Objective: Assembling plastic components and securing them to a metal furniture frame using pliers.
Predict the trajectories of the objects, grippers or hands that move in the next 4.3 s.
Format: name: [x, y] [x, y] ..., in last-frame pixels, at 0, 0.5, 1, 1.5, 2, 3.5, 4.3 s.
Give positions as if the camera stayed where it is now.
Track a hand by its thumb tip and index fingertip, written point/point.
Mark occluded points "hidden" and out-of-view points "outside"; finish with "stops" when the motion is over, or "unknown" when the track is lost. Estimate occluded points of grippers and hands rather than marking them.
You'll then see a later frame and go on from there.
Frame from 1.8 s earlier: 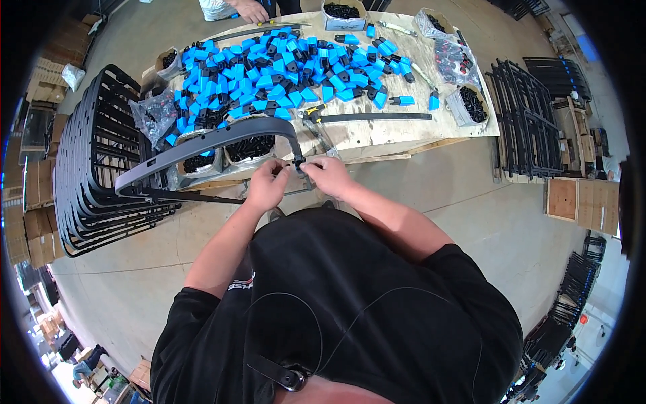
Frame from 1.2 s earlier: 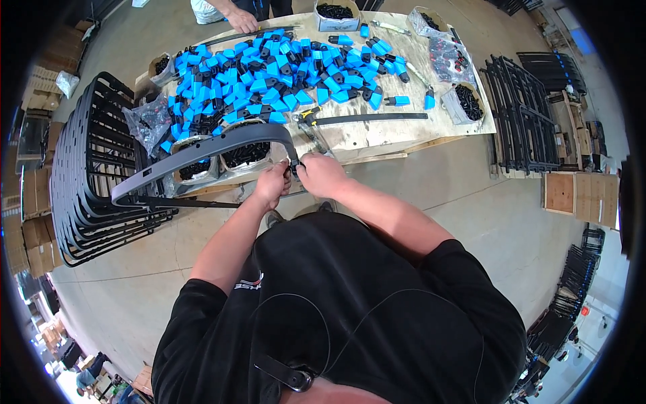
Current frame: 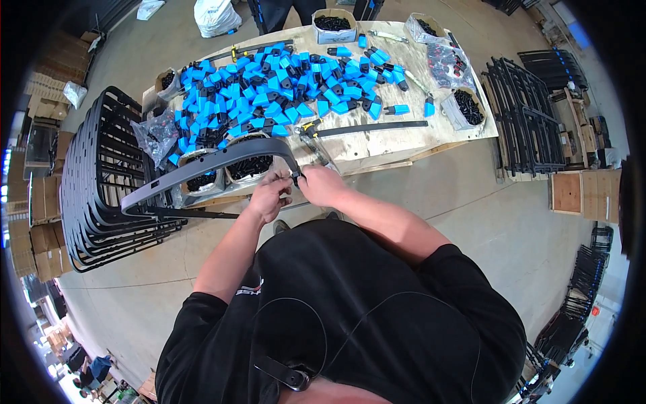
blue and black plastic foot cap: [207, 173] [207, 173] [207, 173] [207, 173] [214, 173] [169, 231] [179, 232]
left hand: [286, 174]/[287, 180] [288, 175]/[292, 182] [291, 175]/[293, 180] [214, 174]/[212, 172] [206, 158]/[204, 155] [174, 237]/[172, 228] [161, 217]/[163, 216]
right hand: [301, 179]/[308, 180] [301, 179]/[308, 179] [303, 178]/[309, 177] [352, 195]/[355, 202] [290, 220]/[294, 228] [176, 212]/[169, 222] [178, 236]/[185, 226]

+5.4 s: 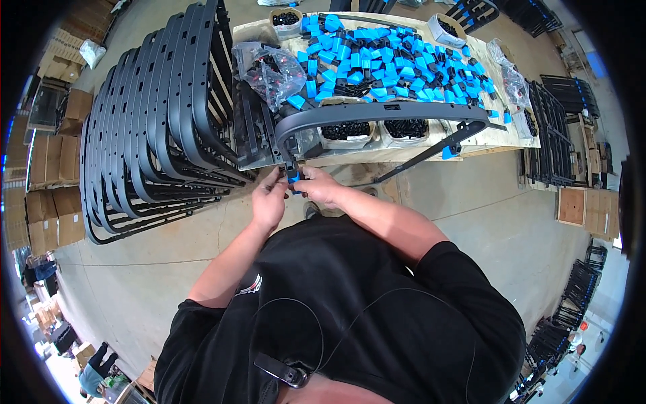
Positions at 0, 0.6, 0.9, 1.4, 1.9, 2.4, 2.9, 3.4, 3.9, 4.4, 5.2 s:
left hand: [283, 179]/[279, 167] [291, 186]/[283, 171] [311, 192]/[309, 180] [306, 180]/[308, 175] [297, 179]/[299, 172] [285, 170]/[279, 172] [286, 171]/[278, 176] [287, 171]/[279, 176] stops
right hand: [292, 187]/[291, 180] [301, 174]/[301, 173] [316, 149]/[304, 163] [315, 173]/[312, 179] [305, 175]/[305, 180] [297, 168]/[296, 163] [296, 165]/[298, 173] [296, 159]/[297, 171] [297, 160]/[301, 170] [301, 158]/[302, 173] [296, 155]/[296, 162]

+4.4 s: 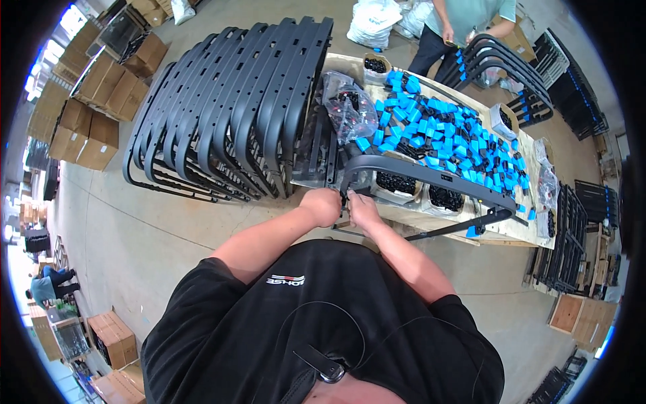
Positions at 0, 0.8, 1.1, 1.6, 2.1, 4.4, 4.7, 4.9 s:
silver ratchet wrench: hidden hidden hidden hidden hidden hidden [601, 322] [513, 262]
right hand: [350, 194]/[345, 207] [349, 190]/[345, 196] [348, 192]/[343, 197] [347, 190]/[341, 200] [455, 257]/[454, 260] unknown

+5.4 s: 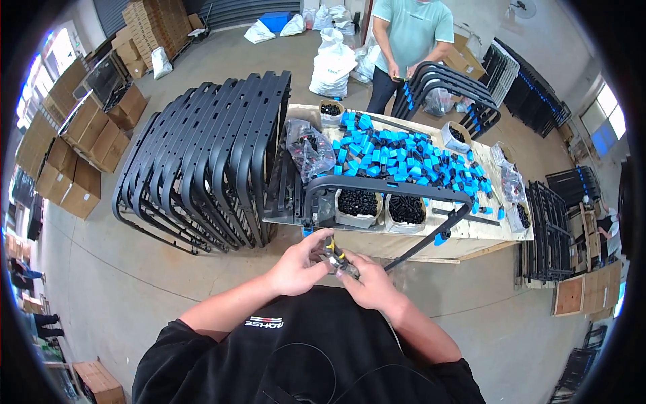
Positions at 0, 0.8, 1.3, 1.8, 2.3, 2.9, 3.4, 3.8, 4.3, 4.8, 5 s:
yellow and black T-handle hex key: [334, 250] [277, 230] [281, 223] [289, 225] stops
silver ratchet wrench: [338, 265] [414, 328] [417, 331] [374, 276] [326, 242] [313, 246] [306, 253] [307, 259] stops
left hand: [330, 263]/[333, 233] [286, 223]/[283, 221] [291, 222]/[288, 217] [291, 221]/[292, 220] stops
right hand: [340, 274]/[342, 253] [405, 335]/[410, 336] [407, 338]/[410, 339] [369, 285]/[375, 289] [319, 243]/[319, 245] [308, 247]/[313, 248] [300, 244]/[298, 251] [302, 244]/[301, 249] [307, 243]/[314, 245] [302, 248]/[304, 252] [304, 251]/[307, 253]

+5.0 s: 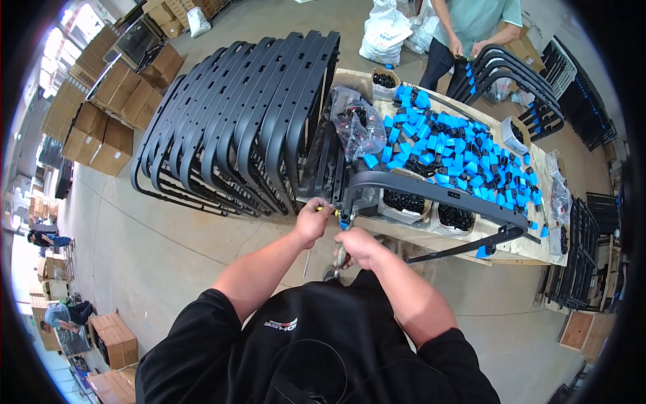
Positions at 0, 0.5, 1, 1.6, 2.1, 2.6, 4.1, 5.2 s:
yellow and black T-handle hex key: [323, 210] [325, 210] [324, 212] [323, 210] [317, 213] [319, 210] [501, 266] [487, 249]
silver ratchet wrench: [343, 250] [346, 243] [347, 237] [346, 239] [347, 238] [362, 238] [460, 259] [462, 262]
left hand: [332, 206]/[330, 209] [334, 207]/[332, 208] [331, 211]/[329, 211] [331, 208]/[329, 204] [328, 234]/[322, 233] [334, 214]/[329, 214] [471, 257]/[464, 255] [468, 267]/[458, 264]
right hand: [338, 242]/[341, 243] [341, 243]/[348, 239] [343, 241]/[353, 239] [336, 246]/[342, 241] [335, 252]/[346, 244] [354, 237]/[358, 232] [499, 264]/[497, 263] [495, 245]/[485, 252]

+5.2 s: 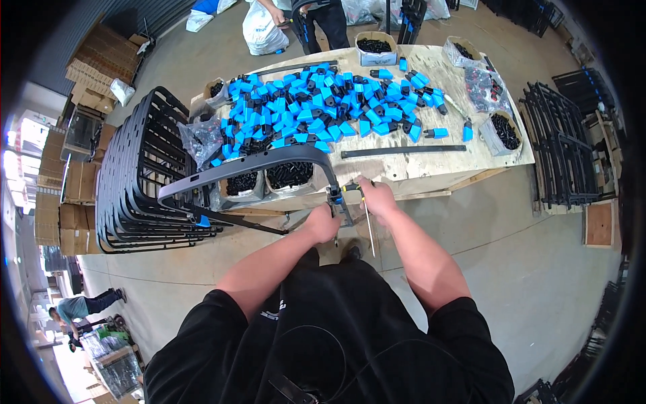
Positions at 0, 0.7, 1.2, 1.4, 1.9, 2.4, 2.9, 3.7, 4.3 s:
yellow and black T-handle hex key: [356, 189] [362, 188] stops
left hand: [339, 217]/[330, 217] [341, 219]/[340, 221] [347, 213]/[346, 218] [342, 220]/[337, 220] [342, 221]/[333, 224] [344, 208]/[342, 215] [345, 214]/[340, 220] [346, 220]/[335, 214] [336, 216]/[332, 216]
right hand: [363, 181]/[360, 193] [364, 182]/[365, 190] [354, 189]/[370, 192] [352, 190]/[367, 192] [353, 187]/[367, 190] [351, 188]/[366, 194] [351, 188]/[366, 188] [356, 212]/[366, 212] [358, 205]/[367, 204]

